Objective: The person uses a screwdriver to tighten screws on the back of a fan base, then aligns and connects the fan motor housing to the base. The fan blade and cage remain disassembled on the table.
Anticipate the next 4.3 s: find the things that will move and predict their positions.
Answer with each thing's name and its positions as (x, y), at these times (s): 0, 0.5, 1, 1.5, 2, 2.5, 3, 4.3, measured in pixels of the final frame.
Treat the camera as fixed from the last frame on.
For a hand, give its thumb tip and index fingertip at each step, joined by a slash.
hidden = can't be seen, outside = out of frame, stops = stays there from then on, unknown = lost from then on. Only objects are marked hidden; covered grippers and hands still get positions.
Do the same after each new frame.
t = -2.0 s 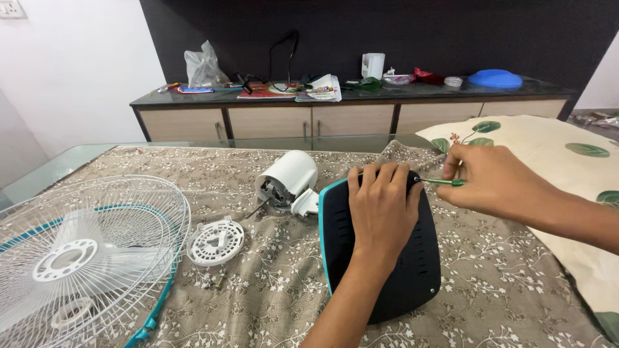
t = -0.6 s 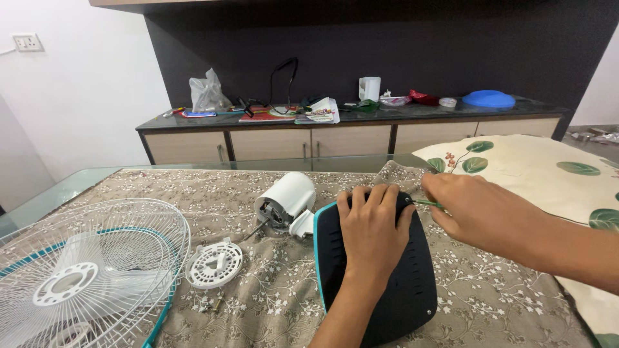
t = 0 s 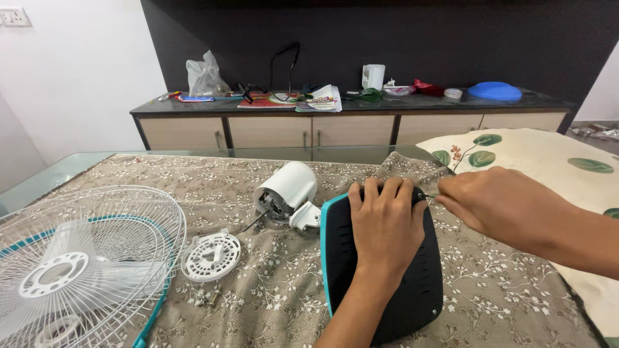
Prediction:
green-handled screwdriver: (434, 197) (456, 200) (436, 198) (452, 196) (457, 197) (436, 197) (451, 202) (523, 277)
small silver screw: (420, 194) (426, 198) (426, 200) (423, 198) (428, 201) (422, 199) (421, 203) (434, 199)
left hand: (422, 204)/(409, 185) (426, 206)/(412, 186) (426, 206)/(412, 187) (427, 206)/(413, 187) (428, 207)/(415, 187) (427, 206)/(413, 189) (428, 208)/(413, 192) (424, 202)/(395, 179)
right hand: (435, 203)/(453, 199) (448, 201)/(457, 203) (483, 198)/(484, 197) (439, 200)/(456, 217) (443, 205)/(445, 187) (479, 199)/(473, 196) (439, 204)/(452, 219) (504, 285)/(513, 282)

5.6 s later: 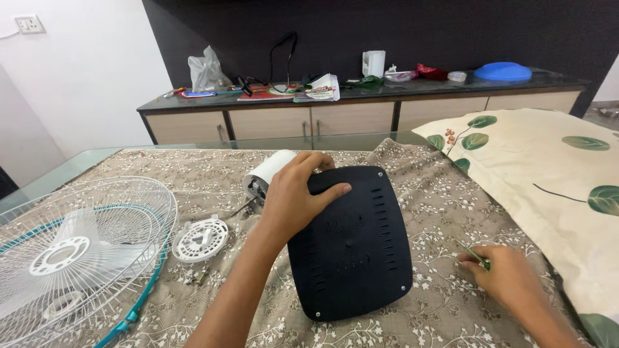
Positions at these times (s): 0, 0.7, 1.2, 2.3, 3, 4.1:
black and teal fan base with white motor housing: (350, 243) (350, 246) (347, 246) (355, 246) (357, 248) (363, 245)
green-handled screwdriver: (479, 259) (476, 261) (472, 258) (389, 216) (357, 198) (365, 203)
left hand: (349, 189)/(329, 169) (341, 190)/(328, 169) (323, 200)/(296, 175) (349, 269)/(303, 222) (347, 266)/(302, 218) (344, 262)/(306, 221)
right hand: (463, 267)/(463, 258) (463, 269)/(460, 262) (452, 262)/(452, 248) (365, 211)/(362, 198) (334, 204)/(330, 198) (360, 219)/(363, 197)

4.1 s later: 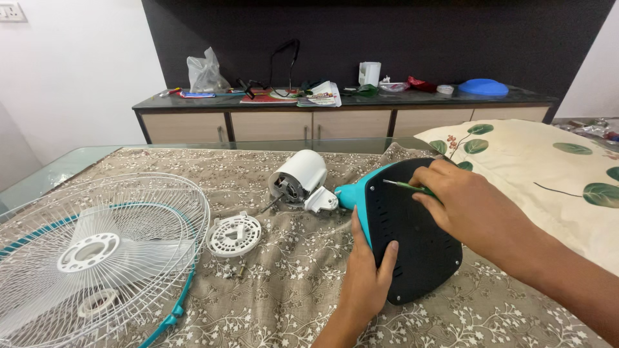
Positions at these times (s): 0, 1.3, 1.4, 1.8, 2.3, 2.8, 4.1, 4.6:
green-handled screwdriver: (418, 189) (398, 188) (397, 189) (396, 189) (388, 191) (403, 199) (400, 205) (408, 196)
right hand: (414, 203)/(414, 185) (406, 201)/(399, 183) (405, 202)/(400, 184) (425, 200)/(406, 185) (402, 200)/(419, 199) (396, 215)/(412, 201) (390, 203)/(401, 206) (402, 208)/(409, 194)

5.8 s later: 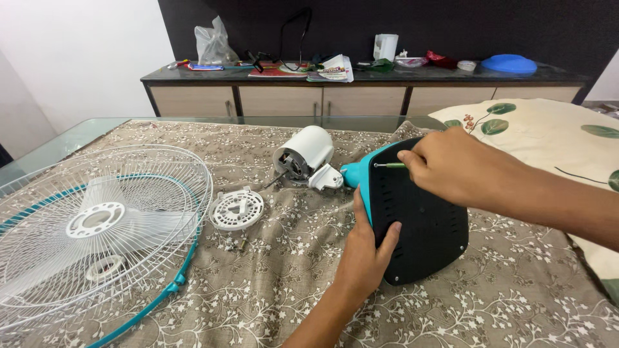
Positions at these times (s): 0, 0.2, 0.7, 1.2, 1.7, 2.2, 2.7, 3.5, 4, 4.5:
green-handled screwdriver: (399, 165) (407, 161) (386, 157) (382, 163) (390, 172) (393, 156) (394, 157) (391, 157) (384, 160) (388, 162)
right hand: (405, 159)/(439, 185) (404, 175)/(412, 147) (399, 166)/(405, 153) (386, 163)/(417, 169) (432, 173)/(406, 161) (424, 166)/(401, 142) (426, 165)/(404, 144) (429, 166)/(405, 147) (424, 165)/(418, 152) (396, 167)/(420, 170)

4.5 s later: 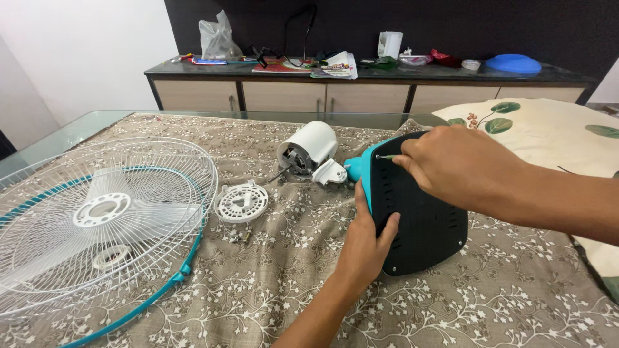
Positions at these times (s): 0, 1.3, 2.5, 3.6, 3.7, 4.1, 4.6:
green-handled screwdriver: (392, 158) (391, 156) (391, 155) (386, 153) (386, 153) (386, 153) (376, 153)
right hand: (399, 162)/(423, 166) (399, 157)/(411, 165) (396, 157)/(406, 158) (393, 155)/(401, 160) (395, 155)/(400, 156) (386, 164)/(394, 142) (405, 161)/(402, 156)

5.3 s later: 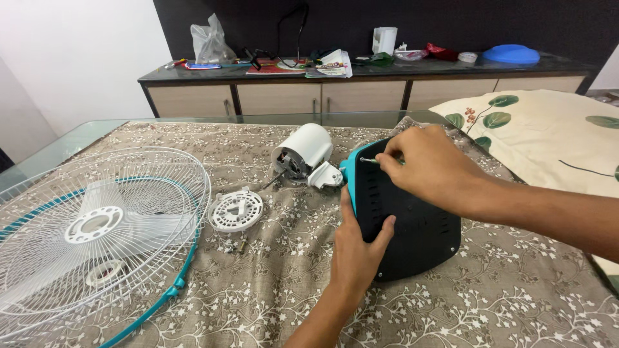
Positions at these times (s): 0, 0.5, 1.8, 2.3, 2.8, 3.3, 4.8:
green-handled screwdriver: (389, 161) (462, 176) (460, 219) (457, 234) (458, 233) (454, 236) (486, 276)
left hand: (392, 218)/(346, 181) (377, 212)/(346, 186) (367, 205)/(331, 169) (358, 211)/(333, 160) (361, 208)/(337, 160) (366, 209)/(349, 184) (396, 238)/(381, 231)
right hand: (379, 158)/(386, 155) (439, 173)/(457, 182) (431, 217)/(444, 196) (430, 227)/(449, 189) (431, 227)/(448, 188) (431, 226)/(450, 187) (478, 278)/(478, 263)

